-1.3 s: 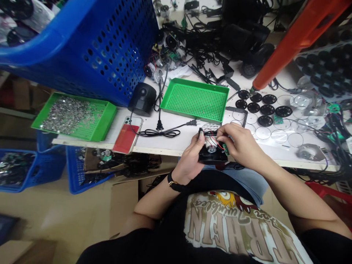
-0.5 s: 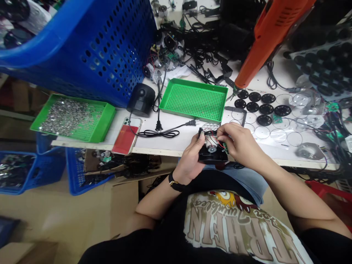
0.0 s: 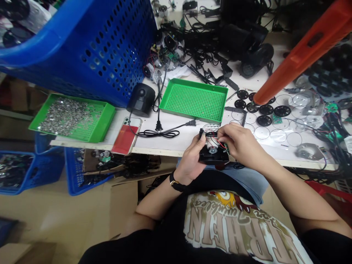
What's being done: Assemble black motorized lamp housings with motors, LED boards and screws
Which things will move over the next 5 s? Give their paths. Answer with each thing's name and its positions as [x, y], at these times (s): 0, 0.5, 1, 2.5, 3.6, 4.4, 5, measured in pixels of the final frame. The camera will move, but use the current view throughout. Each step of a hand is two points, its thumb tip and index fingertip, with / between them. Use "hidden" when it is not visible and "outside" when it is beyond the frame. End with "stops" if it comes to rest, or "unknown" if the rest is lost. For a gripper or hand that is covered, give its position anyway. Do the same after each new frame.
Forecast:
black lamp housing with motor and circuit board: [213, 146] [214, 147] [213, 144] [209, 140] [211, 140] [207, 138] [204, 136]
left hand: [207, 134]/[209, 135] [209, 135]/[211, 135] [211, 140]/[204, 125] [195, 124]/[215, 126] [214, 140]/[206, 123] [215, 142]/[196, 121] [214, 139]/[188, 120]
right hand: [222, 137]/[221, 142] [223, 137]/[222, 143] [218, 148]/[226, 128] [231, 136]/[220, 129] [222, 153]/[221, 152] [231, 152]/[225, 147] [227, 155]/[218, 148]

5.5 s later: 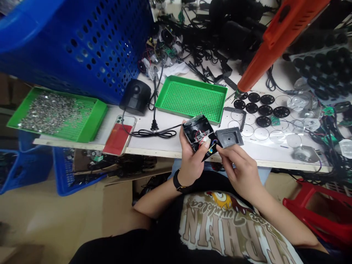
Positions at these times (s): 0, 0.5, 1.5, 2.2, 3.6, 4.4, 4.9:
black lamp housing with motor and circuit board: [200, 136] [207, 138] [214, 146] [196, 138] [197, 136] [209, 142] [216, 143]
curved black housing cover: hidden hidden hidden outside hidden [261, 128] [260, 129]
left hand: [211, 140]/[187, 120] [214, 142]/[207, 125] [204, 134]/[212, 129] [192, 134]/[194, 124] [193, 128]/[191, 119] [206, 137]/[206, 126] [212, 140]/[210, 127]
right hand: [224, 156]/[214, 150] [223, 161]/[218, 156] [212, 153]/[210, 153] [247, 141]/[252, 128] unknown

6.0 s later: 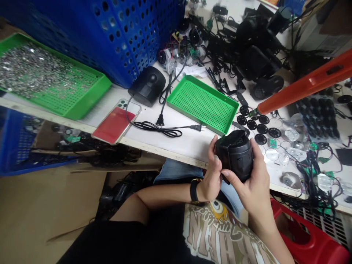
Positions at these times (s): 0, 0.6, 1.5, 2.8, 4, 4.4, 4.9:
black lamp housing with motor and circuit board: [221, 155] [226, 157] [223, 151] [222, 172] [225, 168] [219, 156] [211, 152]
curved black housing cover: [237, 155] [242, 158] [251, 154] [284, 178] [244, 171] [239, 162] [225, 164]
orange electric screwdriver: [308, 84] [308, 84] [308, 84] [308, 84] [308, 84] [308, 84] [334, 90]
left hand: [215, 158]/[215, 137] [231, 163]/[224, 136] [226, 147]/[224, 131] unknown
right hand: [222, 170]/[252, 139] [233, 172]/[255, 142] [231, 165]/[247, 133] [235, 170]/[227, 150] [241, 167]/[234, 150] [236, 168]/[229, 150] [291, 96]/[314, 78]

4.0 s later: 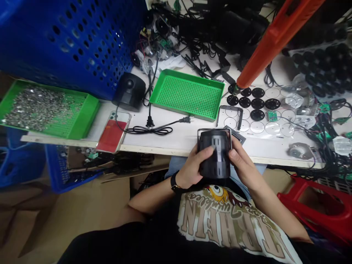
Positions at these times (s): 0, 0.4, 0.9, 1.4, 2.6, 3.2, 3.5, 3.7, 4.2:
black lamp housing with motor and circuit board: [214, 154] [206, 143] [196, 142] [194, 143] [203, 144] [210, 152] [212, 152] [215, 156] [209, 158]
curved black housing cover: [215, 153] [208, 144] [198, 142] [194, 142] [203, 143] [210, 151] [212, 151] [215, 156] [209, 158]
orange electric screwdriver: [275, 38] [275, 38] [311, 33] [305, 132] [276, 183] [299, 150] [292, 159] [302, 158] [330, 157]
left hand: [213, 147]/[219, 141] [200, 133]/[215, 136] [195, 134]/[198, 128] [196, 143]/[191, 129] [211, 141]/[200, 132] [220, 152]/[205, 137] [224, 153]/[208, 138] [226, 157]/[212, 141] [218, 160]/[206, 139]
right hand: [230, 150]/[223, 135] [225, 152]/[219, 136] [263, 59]/[286, 26] [265, 129]/[254, 113] [241, 169]/[237, 160] [292, 141]/[279, 125] [246, 150]/[246, 140] [261, 149]/[259, 133] [326, 149]/[317, 142]

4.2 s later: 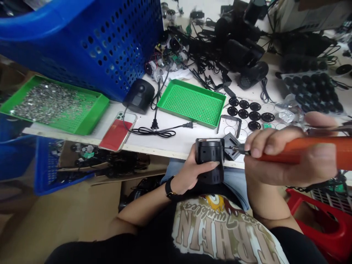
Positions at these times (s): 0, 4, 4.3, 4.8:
orange electric screwdriver: [311, 150] [314, 38] stops
closed black lamp housing with cord: [254, 75] [254, 75] [254, 75] [247, 80]
left hand: [218, 162]/[207, 143] [188, 145]/[190, 142] [194, 142]/[197, 134] [190, 144]/[196, 134]
right hand: [309, 146]/[302, 141] [280, 124]/[279, 119] [262, 99]/[262, 90] unknown

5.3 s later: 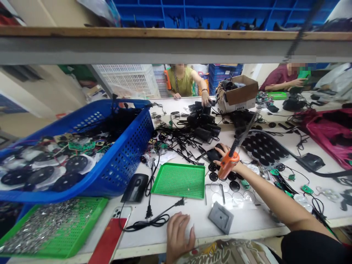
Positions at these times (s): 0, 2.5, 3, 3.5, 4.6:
curved black housing cover: [312, 161] [307, 158] [305, 160] [305, 155] [243, 181]
right hand: [216, 162]/[215, 149] [302, 156]/[310, 157] [301, 163]/[308, 163] [295, 161]/[313, 152] [241, 184]/[244, 168]

